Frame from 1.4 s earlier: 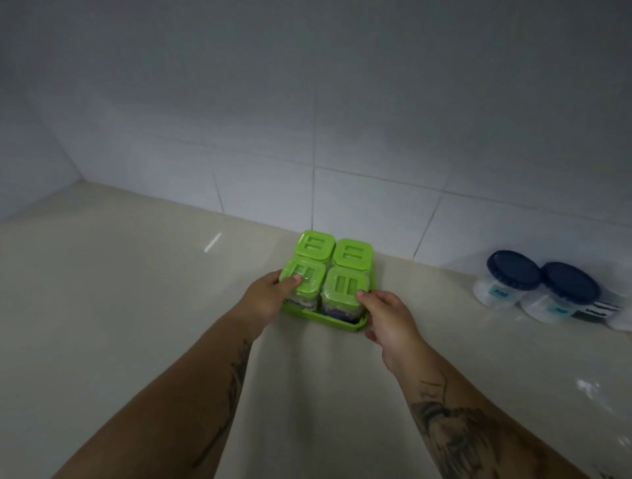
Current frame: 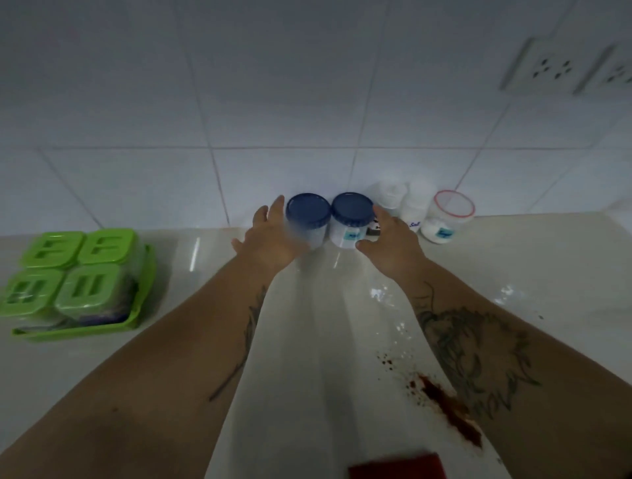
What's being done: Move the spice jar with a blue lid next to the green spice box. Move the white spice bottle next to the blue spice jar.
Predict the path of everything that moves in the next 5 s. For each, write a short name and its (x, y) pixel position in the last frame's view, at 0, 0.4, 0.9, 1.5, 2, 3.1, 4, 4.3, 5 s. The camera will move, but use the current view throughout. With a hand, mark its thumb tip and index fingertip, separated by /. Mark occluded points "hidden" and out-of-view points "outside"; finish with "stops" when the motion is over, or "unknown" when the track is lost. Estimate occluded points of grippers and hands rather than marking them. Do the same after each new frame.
spice jar with blue lid: (308, 218) (309, 216) (275, 226) (3, 375) outside hidden hidden outside outside
spice jar with blue lid: (351, 219) (351, 217) (329, 222) (101, 354) (88, 347) (96, 343) stops
clear spice bottle with black label: (386, 205) (386, 205) (386, 205) (386, 205) (386, 205) (386, 205) (344, 220) (208, 279) outside
white salt bottle: (416, 206) (416, 206) (416, 206) (416, 206) (416, 206) (416, 206) (382, 218) (278, 276) (44, 411)
left hand: (312, 241)/(280, 196) (328, 238)/(299, 194) (292, 238)/(264, 201) (22, 396)/outside (15, 382)/outside (393, 211)/(374, 172) (351, 206)/(341, 173) (197, 282)/(188, 228) outside
right hand: (355, 241)/(375, 205) (343, 236)/(363, 198) (324, 235)/(345, 202) (87, 383)/(108, 318) (56, 387)/(89, 329) (419, 211)/(434, 181) (378, 210)/(385, 186) (252, 282)/(259, 242) outside/(9, 382)

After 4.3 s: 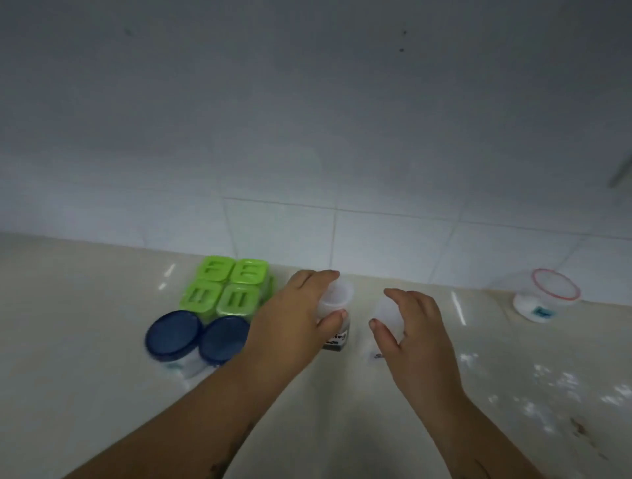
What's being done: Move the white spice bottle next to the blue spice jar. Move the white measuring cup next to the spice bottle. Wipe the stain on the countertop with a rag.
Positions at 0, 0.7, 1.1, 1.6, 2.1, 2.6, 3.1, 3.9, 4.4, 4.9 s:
clear spice bottle with black label: (335, 312) (153, 382) stops
white salt bottle: (385, 321) (206, 386) (200, 381) (203, 389) stops
white cup with red-rimmed lid: (545, 296) (545, 296) (545, 296) (545, 296) (529, 292) (520, 289) (369, 376) (198, 438) (187, 455) (187, 455)
left hand: (341, 312)/(337, 271) (144, 396)/(138, 353) (147, 383)/(142, 346) (395, 290)/(395, 271) (454, 336)/(446, 325) (455, 336)/(445, 323) (311, 441)/(315, 422) outside/(137, 447) outside/(319, 458) outside
right hand: (374, 321)/(383, 290) (180, 396)/(199, 357) (172, 398)/(200, 351) (480, 305)/(495, 291) (526, 304)/(554, 282) (524, 289)/(547, 275) (359, 406)/(367, 353) outside/(163, 437) outside/(424, 428) outside

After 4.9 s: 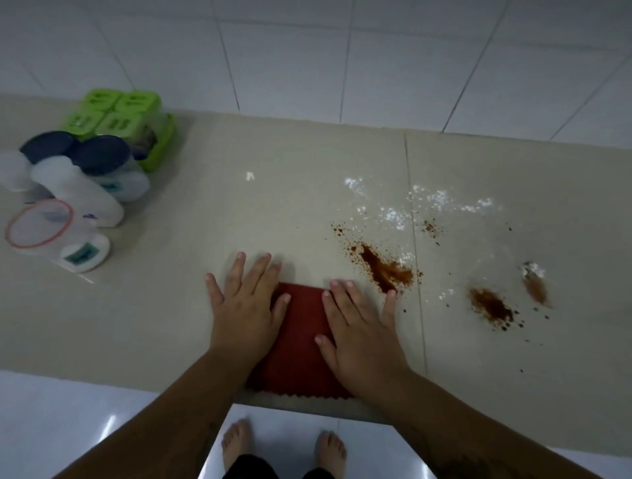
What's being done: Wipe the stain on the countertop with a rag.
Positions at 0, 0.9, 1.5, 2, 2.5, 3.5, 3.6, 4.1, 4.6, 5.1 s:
red rag: (304, 341) (319, 254) (331, 190) (345, 221) (338, 215) (399, 245) (343, 257) (363, 307) (400, 289) (406, 199)
left hand: (286, 295)/(276, 266) (174, 281)/(176, 259) (248, 237)/(251, 217) (288, 218)/(287, 201) (289, 219)/(285, 196) (286, 219)/(281, 194) (279, 217)/(275, 192) (261, 247)/(258, 220) (258, 247)/(259, 220) (273, 206)/(267, 183)
right hand: (315, 333)/(327, 293) (299, 267)/(308, 237) (317, 199)/(323, 181) (327, 233)/(338, 210) (313, 224)/(329, 205) (372, 250)/(393, 233) (315, 263)/(338, 243) (330, 326)/(353, 292) (367, 295)/(396, 276) (384, 205)/(405, 189)

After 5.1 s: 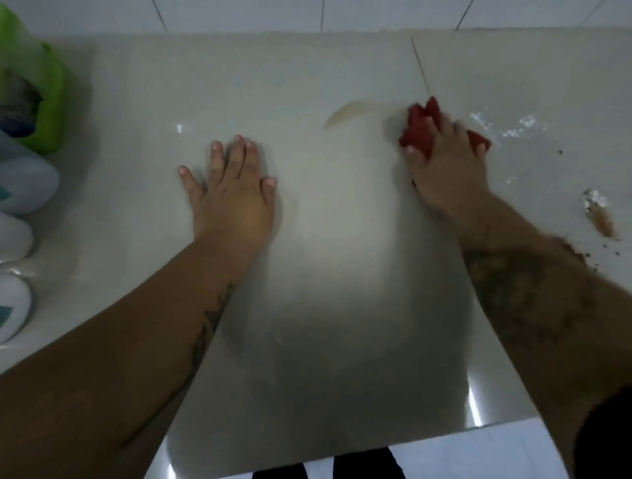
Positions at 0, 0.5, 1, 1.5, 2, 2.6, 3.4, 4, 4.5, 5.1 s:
red rag: (438, 134) (395, 96) (319, 114) (339, 166) (501, 159) (594, 133) (532, 233) (523, 240) (522, 258) (484, 234)
left hand: (267, 178)/(246, 143) (267, 174)/(250, 141) (266, 174)/(251, 141) (251, 174)/(229, 135) (253, 185)/(241, 148) (441, 197)/(425, 160) (436, 196)/(422, 163) (445, 234)/(439, 198) (443, 230)/(434, 193) (431, 230)/(420, 192)
right hand: (412, 148)/(432, 121) (368, 110)/(384, 84) (298, 132)/(306, 100) (306, 181)/(327, 152) (470, 162)/(489, 143) (560, 137)/(574, 117) (503, 250)/(505, 214) (497, 255)/(502, 218) (489, 271)/(496, 233) (457, 253)/(462, 215)

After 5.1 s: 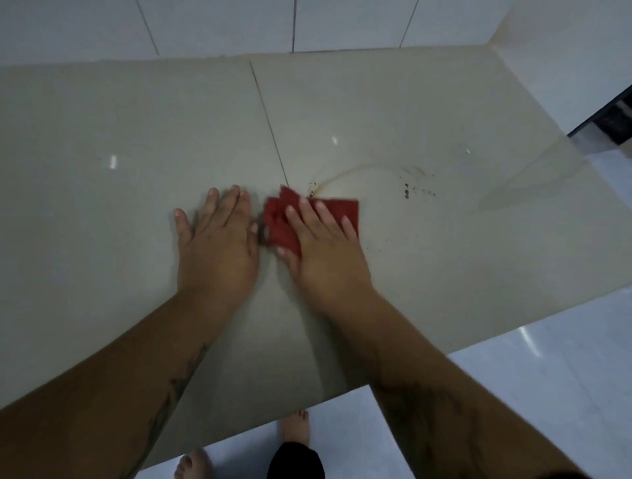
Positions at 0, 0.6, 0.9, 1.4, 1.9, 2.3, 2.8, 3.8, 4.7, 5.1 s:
red rag: (307, 222) (295, 224) (404, 154) (423, 186) (399, 210) (431, 121) (373, 210) (362, 230) (323, 162) (292, 241)
left hand: (250, 224)/(241, 190) (244, 222)/(235, 187) (247, 223)/(239, 190) (261, 226)/(253, 193) (267, 221)/(258, 190) (303, 203)/(290, 178) (305, 200)/(293, 175) (299, 197)/(285, 169) (226, 187)/(215, 164) (239, 204)/(231, 173)
right hand: (278, 243)/(290, 208) (266, 252)/(274, 216) (378, 166)/(394, 146) (394, 198)/(411, 179) (375, 223)/(389, 198) (418, 132)/(419, 118) (374, 236)/(373, 203) (345, 259)/(344, 222) (314, 183)/(317, 151) (269, 265)/(278, 230)

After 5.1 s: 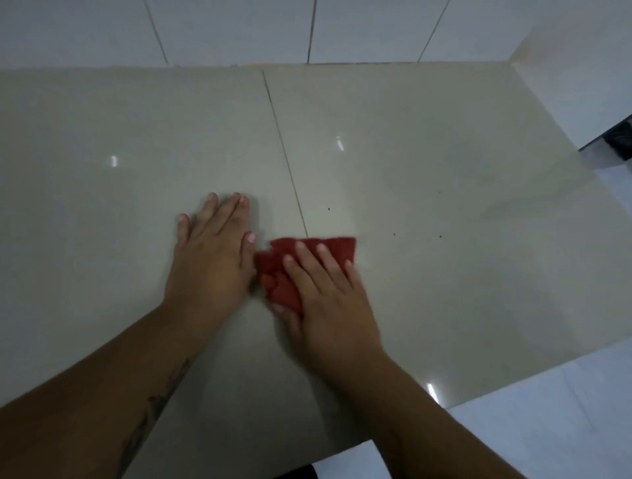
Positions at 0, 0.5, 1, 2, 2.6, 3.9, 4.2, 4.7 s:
red rag: (303, 273) (317, 291) (465, 323) (395, 290) (354, 372) (403, 213) (306, 221) (415, 243)
left hand: (248, 232)/(241, 196) (245, 228)/(236, 193) (244, 232)/(238, 198) (275, 295)/(271, 254) (272, 298)/(274, 256) (261, 282)/(246, 239) (278, 267)/(260, 226) (304, 255)/(289, 218)
right hand: (279, 299)/(289, 260) (287, 320)/(307, 272) (423, 332)/(458, 303) (364, 306)/(389, 273) (312, 394)/(348, 341) (382, 222)/(394, 196) (278, 243)/(289, 208) (389, 258)/(399, 229)

